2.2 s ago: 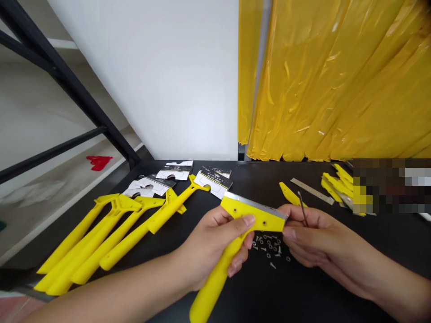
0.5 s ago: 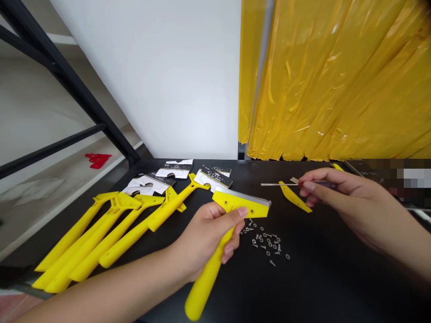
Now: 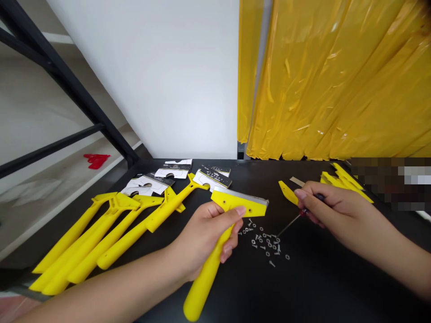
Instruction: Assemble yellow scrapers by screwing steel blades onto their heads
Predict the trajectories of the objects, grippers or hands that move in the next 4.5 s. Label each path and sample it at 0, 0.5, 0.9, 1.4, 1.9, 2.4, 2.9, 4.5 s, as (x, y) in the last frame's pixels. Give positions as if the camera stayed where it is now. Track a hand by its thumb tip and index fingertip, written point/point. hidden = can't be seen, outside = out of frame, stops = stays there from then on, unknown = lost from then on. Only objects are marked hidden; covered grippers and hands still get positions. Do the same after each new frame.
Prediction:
yellow scraper with steel blade: (222, 236) (222, 235) (222, 235) (221, 235) (221, 235) (222, 235) (223, 237) (237, 257)
red-handled screwdriver: (303, 212) (305, 208) (308, 208) (312, 207) (312, 205) (309, 208) (313, 207) hidden
left hand: (249, 207)/(236, 234) (248, 205)/(236, 232) (249, 205)/(236, 232) (246, 207)/(235, 233) (245, 208)/(236, 234) (246, 208)/(236, 233) (246, 208)/(237, 233) (266, 235)/(254, 252)
right hand: (294, 192)/(309, 214) (297, 189)/(314, 213) (301, 192)/(317, 212) (307, 189)/(318, 210) (305, 187)/(316, 207) (301, 195)/(316, 215) (304, 197)/(320, 217) unknown

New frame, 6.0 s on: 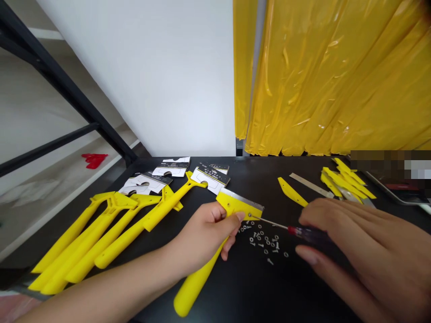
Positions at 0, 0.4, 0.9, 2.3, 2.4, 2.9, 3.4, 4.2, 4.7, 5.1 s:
red-handled screwdriver: (294, 231) (291, 227) (292, 228) (292, 232) (291, 228) (290, 227) (288, 223) (290, 228) (286, 223) (288, 226)
right hand: (300, 242)/(301, 242) (297, 238)/(308, 243) (297, 238)/(306, 245) (292, 235)/(307, 248) (294, 233)/(303, 245) (307, 233)/(292, 223) (307, 230)/(292, 218) (293, 232)/(303, 244) (304, 228)/(296, 234) (289, 231)/(317, 250)

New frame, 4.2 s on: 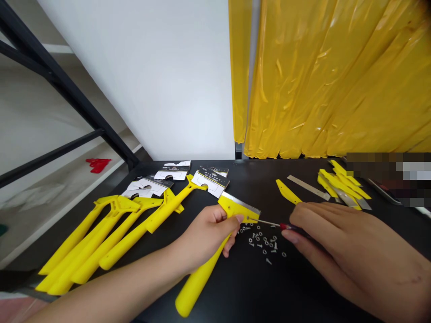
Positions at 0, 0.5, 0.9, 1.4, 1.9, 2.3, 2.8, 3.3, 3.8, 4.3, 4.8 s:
yellow scraper with steel blade: (219, 242) (218, 241) (218, 241) (218, 244) (220, 235) (220, 225) (220, 225) (222, 229) (229, 244) (235, 259) (247, 272)
red-handled screwdriver: (286, 227) (282, 222) (285, 226) (285, 231) (302, 214) (290, 210) hidden hidden hidden hidden (302, 233)
small silver screw: (249, 218) (247, 217) (246, 217) (248, 218) (245, 207) (249, 202) (253, 207) (255, 212) (266, 236) (274, 259) (288, 285)
left hand: (248, 215)/(236, 234) (251, 216)/(235, 233) (247, 217)/(234, 234) (251, 217)/(235, 238) (243, 204)/(235, 224) (236, 197)/(232, 204) (238, 201)/(241, 214) (241, 203)/(241, 216) (252, 219)/(244, 239) (265, 242)/(249, 255) (280, 275)/(277, 275)
right hand: (288, 231)/(298, 242) (298, 227)/(291, 233) (285, 230)/(312, 248) (285, 230)/(310, 256) (302, 216)/(294, 212) (291, 212)/(286, 216) (285, 232)/(260, 229) (285, 235)/(257, 233) (282, 214)/(274, 213) (284, 216)/(284, 219) (266, 246)/(271, 250)

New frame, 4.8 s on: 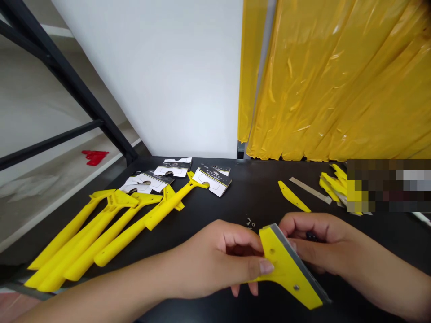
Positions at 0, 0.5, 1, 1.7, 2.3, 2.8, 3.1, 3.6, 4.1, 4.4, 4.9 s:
yellow scraper with steel blade: (253, 274) (250, 264) (249, 259) (226, 219) (225, 222) (225, 228) (225, 230) (227, 236) (237, 257) (238, 260) (232, 251)
red-handled screwdriver: (310, 236) hidden hidden (307, 201) (301, 204) (303, 204) (303, 209) (305, 213) (328, 233) (324, 234) (310, 241)
small silver screw: (296, 288) (289, 269) (289, 262) (260, 205) (260, 208) (258, 207) (259, 210) (261, 217) (277, 252) (279, 256) (269, 236)
small silver screw: hidden hidden hidden hidden hidden hidden (275, 226) (282, 229) (259, 229) (261, 229) (252, 217)
left hand: (290, 278)/(283, 277) (276, 254)/(267, 236) (274, 247)/(266, 237) (240, 197)/(231, 200) (240, 196)/(233, 203) (242, 199)/(234, 204) (245, 201)/(237, 205) (249, 205)/(237, 211) (266, 230)/(252, 232) (269, 234)/(253, 236) (262, 218)/(244, 224)
right hand: (273, 247)/(276, 252) (287, 235)/(268, 238) (291, 227)/(267, 231) (301, 195)/(301, 205) (299, 188)/(299, 201) (300, 198)/(300, 204) (297, 205)/(297, 210) (301, 210)/(296, 213) (339, 237)/(330, 224) (331, 235)/(321, 228) (313, 253)/(303, 236)

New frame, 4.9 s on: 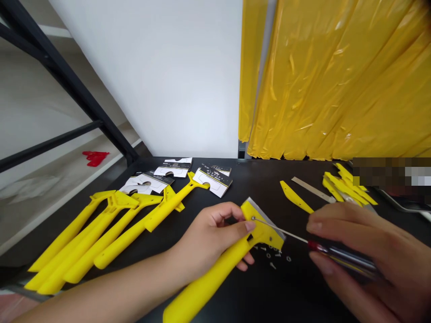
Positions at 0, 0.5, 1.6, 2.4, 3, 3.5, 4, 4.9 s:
yellow scraper with steel blade: (232, 255) (225, 247) (223, 242) stops
red-handled screwdriver: (315, 245) (304, 224) (294, 225) (293, 230) (289, 225) (290, 227) (288, 226) (288, 224)
small silver screw: (253, 219) (248, 210) (242, 206) (242, 206) (240, 203) stops
left hand: (264, 221)/(245, 226) (255, 216)/(238, 222) (250, 211)/(237, 218) (249, 212)/(235, 218) stops
right hand: (317, 257)/(306, 240) (308, 237)/(306, 216) (300, 235)/(297, 229) (302, 238)/(299, 235) (302, 237)/(293, 231) (294, 236)/(294, 239) (292, 236)/(288, 236) (294, 232)/(288, 229)

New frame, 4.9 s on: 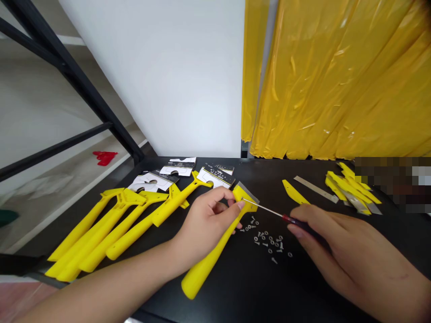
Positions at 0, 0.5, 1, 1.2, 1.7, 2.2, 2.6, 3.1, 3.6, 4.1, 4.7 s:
yellow scraper with steel blade: (225, 233) (225, 235) (224, 237) (225, 237) (224, 241) (228, 251) (228, 248) (228, 254) (241, 215) (263, 212) (287, 210)
red-handled screwdriver: (288, 219) (287, 219) (285, 223) (286, 217) (291, 223) (286, 231) (288, 226) (287, 232) (293, 228) (296, 226) (304, 211)
left hand: (248, 206)/(236, 212) (248, 205)/(236, 211) (248, 205)/(234, 212) (247, 205)/(235, 211) (244, 209)/(238, 221) (245, 213)/(239, 226) (246, 215)/(240, 229) (248, 222)/(245, 229) (233, 185)/(228, 187) (244, 195)/(236, 197) (210, 185)/(224, 167)
right hand: (293, 227)/(288, 224) (291, 226)/(289, 226) (291, 229)/(283, 227) (292, 223)/(284, 222) (284, 207)/(284, 245) (285, 236)/(288, 255) (284, 213)/(287, 247) (280, 228)/(294, 263) (280, 235)/(270, 240) (276, 239)/(283, 248) (288, 217)/(299, 234)

